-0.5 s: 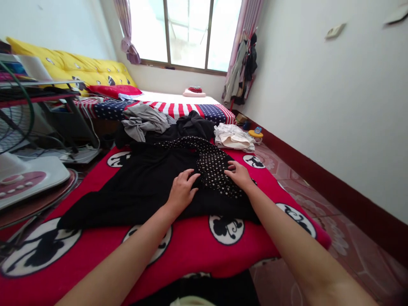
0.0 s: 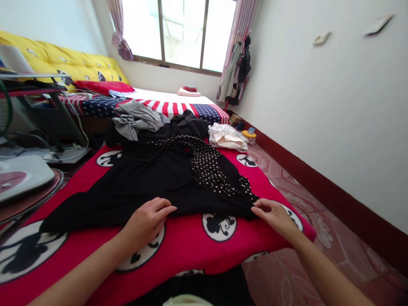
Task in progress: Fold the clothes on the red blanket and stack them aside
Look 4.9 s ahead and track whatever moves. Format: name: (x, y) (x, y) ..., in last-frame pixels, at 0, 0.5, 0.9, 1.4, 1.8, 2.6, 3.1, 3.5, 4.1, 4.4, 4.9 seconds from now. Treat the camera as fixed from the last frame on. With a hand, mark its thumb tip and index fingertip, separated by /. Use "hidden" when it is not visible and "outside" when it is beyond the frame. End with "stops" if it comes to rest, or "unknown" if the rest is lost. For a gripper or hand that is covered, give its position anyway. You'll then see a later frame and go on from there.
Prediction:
black top with polka-dot sleeves: (171, 180) (172, 185) (171, 186) (171, 188) (167, 189) (167, 185) (164, 174) (170, 185) stops
left hand: (163, 215)/(176, 210) (156, 222)/(171, 223) (186, 216)/(193, 209) (198, 218)/(206, 197) (196, 221)/(206, 200) (188, 203)/(197, 200) (164, 177)/(163, 175) (158, 159)/(157, 158) (130, 184)/(127, 185) (122, 187)/(117, 181) (167, 182)/(171, 173)
right hand: (252, 208)/(254, 209) (261, 217)/(266, 225) (250, 204)/(251, 193) (216, 180)/(212, 177) (199, 167)/(200, 160) (218, 182)/(213, 182) (167, 199)/(160, 185) (217, 178)/(208, 166) (225, 183)/(217, 180) (224, 187)/(216, 186) (192, 174)/(185, 171)

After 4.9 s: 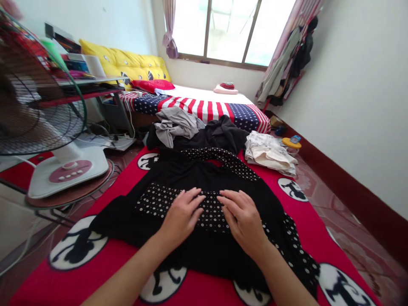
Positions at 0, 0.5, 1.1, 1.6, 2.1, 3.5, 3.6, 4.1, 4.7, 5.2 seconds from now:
black top with polka-dot sleeves: (201, 217) (203, 216) (200, 206) (212, 197) (220, 214) (206, 224) (205, 225) (201, 221) stops
left hand: (197, 207)/(202, 195) (202, 213)/(205, 195) (174, 189)/(175, 179) (221, 152)/(223, 150) (223, 192)/(229, 187) (147, 183)/(158, 180) (143, 190)/(155, 188) (156, 167)/(151, 162) (147, 173)/(144, 172) (154, 165)/(152, 161)
right hand: (228, 209)/(220, 201) (218, 213)/(220, 195) (219, 212)/(222, 195) (221, 210)/(223, 196) (246, 207)/(253, 191) (294, 199)/(290, 193) (293, 213)/(290, 208) (235, 218)/(229, 207) (236, 216)/(233, 213) (229, 220)/(225, 217)

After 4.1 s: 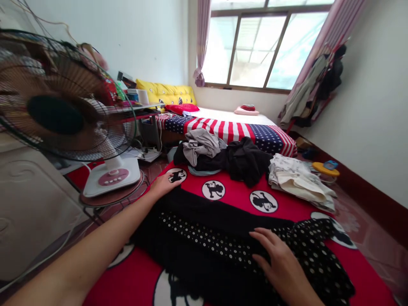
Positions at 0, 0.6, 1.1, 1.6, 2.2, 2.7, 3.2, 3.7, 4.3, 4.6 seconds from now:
black top with polka-dot sleeves: (220, 247) (221, 249) (221, 247) (219, 245) (220, 247) (220, 251) (218, 252) (213, 251) (215, 254) (218, 255)
left hand: (181, 182)/(176, 177) (172, 187)/(170, 185) (179, 180)/(177, 176) (169, 190)/(169, 181) (179, 182)/(176, 184) (194, 187)/(197, 185) (245, 237)/(254, 224) (245, 236)/(254, 224) (245, 235)/(251, 225) (243, 223)/(246, 212)
right hand: (258, 250)/(251, 235) (259, 249)/(255, 244) (252, 251)/(247, 247) (252, 254)/(246, 249) (243, 241)/(240, 239) (245, 242)/(239, 240) (302, 232)/(297, 231) (311, 233)/(323, 241) outside (399, 257)/(396, 238)

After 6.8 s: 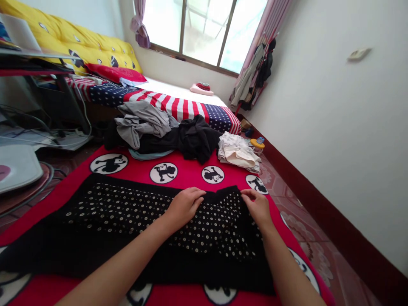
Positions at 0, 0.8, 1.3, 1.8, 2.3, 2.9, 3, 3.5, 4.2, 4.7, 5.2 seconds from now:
black top with polka-dot sleeves: (163, 231) (164, 232) (175, 233) (181, 231) (176, 241) (176, 240) (175, 240) (172, 248) (164, 230) (175, 232) (172, 243)
left hand: (203, 198)/(209, 195) (200, 194)/(203, 191) (221, 222)/(220, 203) (165, 221)/(167, 198) (61, 229)/(66, 222) (82, 226)/(78, 227) (69, 225)/(74, 224) (76, 221)/(85, 205) (133, 209)/(134, 191) (104, 208)/(88, 191) (88, 216)/(85, 206)
right hand: (242, 195)/(239, 194) (247, 196)/(242, 191) (223, 209)/(222, 197) (230, 214)/(225, 204) (192, 247)/(192, 236) (192, 245)/(188, 241) (193, 246)/(189, 243) (200, 249)/(190, 250) (187, 233)/(194, 208) (191, 228)/(196, 209) (182, 234)/(181, 217)

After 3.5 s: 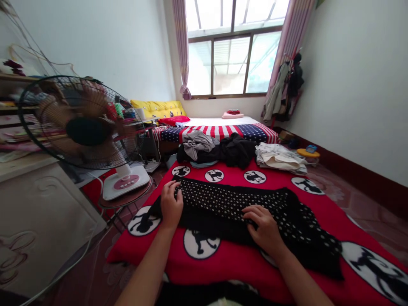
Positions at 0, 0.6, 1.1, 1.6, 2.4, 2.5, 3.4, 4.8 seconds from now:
black top with polka-dot sleeves: (229, 214) (221, 210) (229, 214) (229, 214) (260, 209) (269, 213) (271, 218) (275, 218)
left hand: (179, 189)/(181, 183) (199, 195)/(197, 185) (184, 192)/(174, 184) (182, 190)/(178, 187) (238, 194)/(235, 186) (244, 199)/(244, 191) (267, 231)/(267, 206) (270, 205)/(274, 198)
right hand: (251, 222)/(243, 220) (239, 208)/(242, 194) (241, 212)/(243, 198) (235, 209)/(232, 198) (276, 183)/(274, 179) (289, 193)/(286, 189) (275, 216)/(283, 204) (267, 197)/(261, 186)

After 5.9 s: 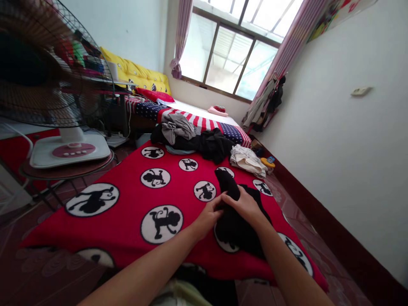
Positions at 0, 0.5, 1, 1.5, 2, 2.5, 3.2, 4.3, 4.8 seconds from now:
black top with polka-dot sleeves: (241, 214) (229, 186) (193, 195) (195, 195) (193, 196) (194, 195) (198, 197) stops
left hand: (228, 214)/(230, 193) (197, 177)/(198, 169) (160, 165)/(161, 160) (185, 196)/(190, 192) (191, 206)/(195, 206) (194, 211)/(197, 210) (190, 198)/(194, 195) (174, 171)/(190, 165) (182, 164)/(182, 167)
right hand: (222, 195)/(232, 188) (243, 171)/(242, 170) (223, 191)/(223, 196) (216, 198)/(214, 193) (199, 178)/(198, 180) (191, 182)/(192, 180) (198, 181)/(197, 177) (199, 184)/(195, 179) (195, 183)/(190, 179)

